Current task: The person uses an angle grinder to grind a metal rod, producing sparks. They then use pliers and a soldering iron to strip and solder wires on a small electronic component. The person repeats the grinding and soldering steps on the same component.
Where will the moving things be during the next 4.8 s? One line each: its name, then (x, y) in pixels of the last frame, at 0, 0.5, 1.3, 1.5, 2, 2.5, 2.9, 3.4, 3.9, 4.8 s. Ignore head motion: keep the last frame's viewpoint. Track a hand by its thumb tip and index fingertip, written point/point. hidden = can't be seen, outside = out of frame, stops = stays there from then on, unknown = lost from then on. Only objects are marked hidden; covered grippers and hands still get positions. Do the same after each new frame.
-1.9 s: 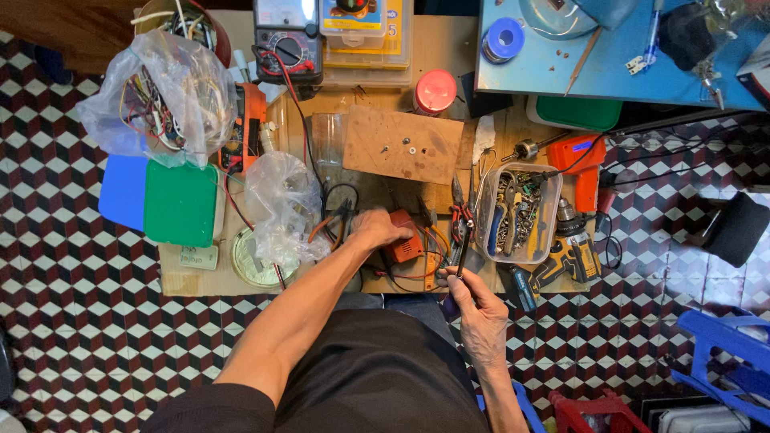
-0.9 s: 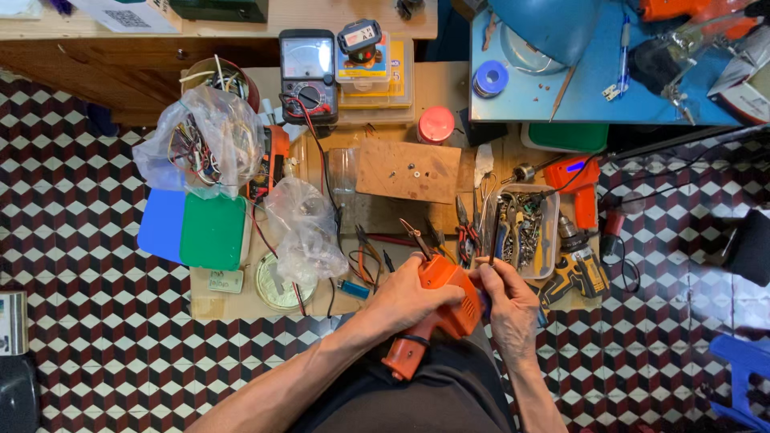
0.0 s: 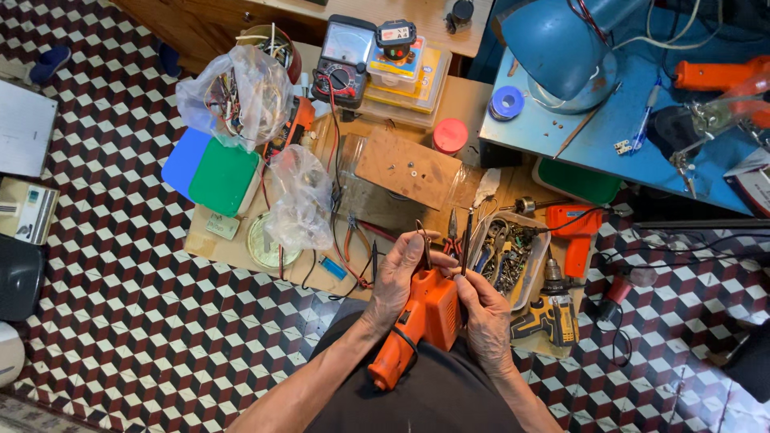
orange soldering gun: (422, 314) (423, 306) (424, 298) (424, 300) (426, 303) (429, 301) (432, 307) (439, 315) (442, 318) (443, 322)
purple-handled screwdriver: (463, 269) (492, 286) (498, 274) (501, 270) (512, 262) (522, 266) (527, 271) (528, 271) (525, 282) (515, 278)
left hand: (415, 239)/(436, 239) (418, 228)/(435, 237) (425, 225)/(437, 232) (429, 226)/(441, 233) (439, 231)/(451, 242) (445, 229)/(456, 239) (451, 236)/(465, 243) (457, 256)/(474, 245) (462, 259)/(473, 258) (467, 261)/(473, 257)
right hand: (463, 283)/(452, 271) (493, 306)/(488, 279) (504, 295)/(491, 263) (511, 293)/(498, 260) (547, 287)/(510, 254) (531, 272)/(517, 266) (530, 288)/(538, 283) (530, 285)/(528, 267) (530, 289)/(521, 288) (511, 285)/(513, 284)

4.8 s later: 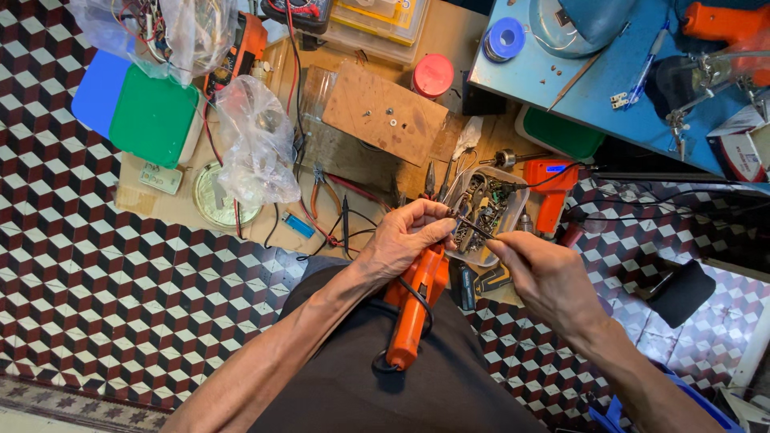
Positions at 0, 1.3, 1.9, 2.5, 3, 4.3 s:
orange soldering gun: (420, 289) (416, 289) (390, 262) (380, 260) (380, 259) (383, 269)
purple-handled screwdriver: (498, 243) (520, 201) (471, 264) (488, 250) (489, 251) (498, 254)
left hand: (447, 224)/(453, 217) (444, 227)/(452, 222) (417, 196)/(429, 198) (416, 192)/(428, 195) (416, 191)/(429, 196) (422, 206)/(433, 204)
right hand: (494, 252)/(495, 248) (523, 202)/(514, 225) (456, 290)/(465, 255) (500, 269)/(493, 248) (496, 271)/(492, 249) (503, 281)/(505, 256)

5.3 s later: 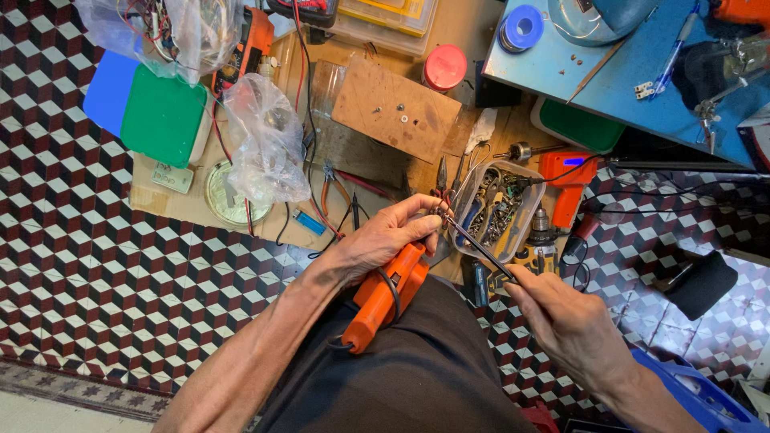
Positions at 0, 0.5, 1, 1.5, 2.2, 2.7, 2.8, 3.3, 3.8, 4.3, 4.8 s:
left hand: (437, 220)/(449, 217) (436, 221)/(447, 220) (437, 223)/(448, 221) (445, 227)/(458, 233) (440, 220)/(454, 221) (440, 220)/(455, 214) (440, 220)/(456, 215) (430, 221)/(445, 216) stops
right hand: (514, 294)/(506, 267) (527, 275)/(503, 292) (508, 302)/(512, 273) (524, 305)/(508, 274) (516, 303)/(510, 284) (511, 289)/(503, 255) (515, 287)/(505, 259) (509, 293)/(508, 270) (520, 287)/(508, 279) (509, 294)/(508, 263) (518, 275)/(506, 297)

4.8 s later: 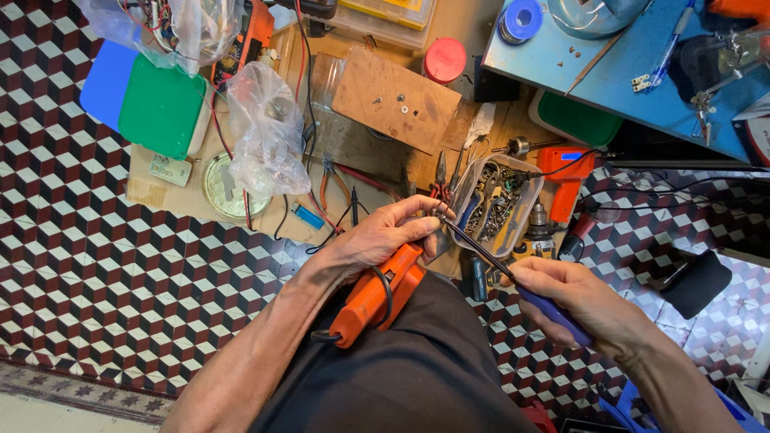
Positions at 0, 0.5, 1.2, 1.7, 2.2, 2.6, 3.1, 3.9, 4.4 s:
orange soldering gun: (384, 289) (388, 292) (388, 294) (389, 297) (389, 298) (389, 298) (392, 292) (412, 289) (435, 259)
purple-handled screwdriver: (513, 278) (509, 271) (511, 271) (514, 276) (515, 277) (515, 277) (513, 270) (524, 238) (517, 223)
left hand: (431, 222)/(448, 217) (432, 220)/(447, 216) (435, 222)/(450, 217) (435, 224)/(451, 220) (435, 225)/(450, 219) (435, 224)/(451, 220) (430, 228)/(436, 228) (431, 212)/(433, 211) (455, 176)/(457, 168)
right hand: (519, 271)/(506, 294) (514, 289)/(508, 263) (524, 275)/(507, 276) (526, 272)/(507, 286) (525, 271)/(512, 296) (528, 271)/(513, 294) (525, 262)/(521, 288) (529, 241)/(518, 254) (474, 241)/(448, 222)

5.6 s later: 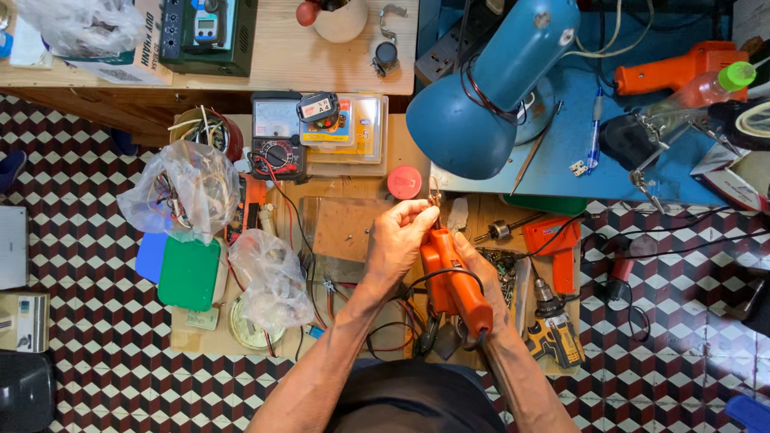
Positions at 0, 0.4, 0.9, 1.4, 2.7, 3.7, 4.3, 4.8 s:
orange soldering gun: (449, 274) (452, 252) (459, 255) (463, 259) (467, 333) (439, 350) (447, 353) (447, 350)
left hand: (431, 212)/(435, 208) (435, 194)/(434, 192) (443, 198)/(434, 194) (450, 200)/(438, 196) (454, 273)/(435, 264) (427, 286)/(430, 273) (439, 284)/(441, 266) (432, 279)/(436, 265)
right hand: (464, 239)/(438, 246) (466, 216)/(445, 229) (466, 219)/(445, 229) (470, 222)/(450, 234) (486, 294)/(460, 291) (457, 329)/(431, 324) (473, 337)/(445, 316) (469, 330)/(438, 321)

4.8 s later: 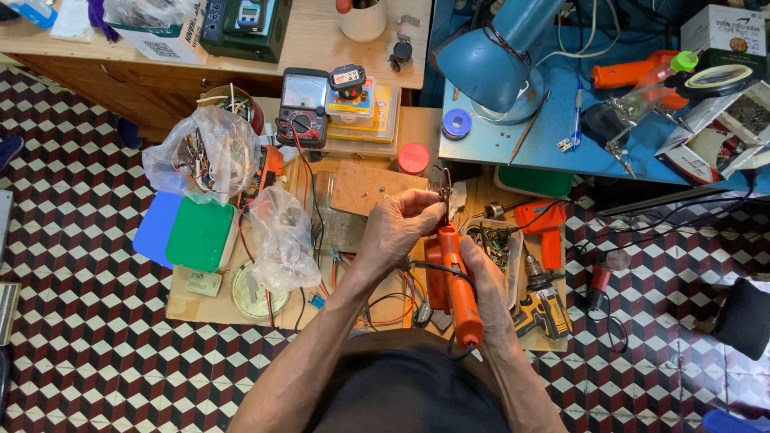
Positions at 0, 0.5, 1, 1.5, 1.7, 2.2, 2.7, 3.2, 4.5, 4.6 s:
orange soldering gun: (451, 274) (445, 275) (441, 283) (437, 292) (436, 292) (439, 290) (436, 295) (431, 295) stops
left hand: (441, 207)/(443, 202) (437, 212)/(430, 206) (434, 220)/(426, 213) (431, 228)/(423, 221) (430, 229)/(422, 221) (430, 226)/(425, 221) (414, 208)/(426, 210) (412, 205)/(422, 216) stops
right hand: (473, 245)/(443, 255) (463, 245)/(433, 253) (461, 256)/(433, 260) (456, 263)/(433, 266) (456, 264)/(433, 269) (456, 260)/(428, 265) (452, 263)/(433, 265) (444, 264)/(429, 265) (437, 271)/(427, 266) (436, 270)/(428, 267)

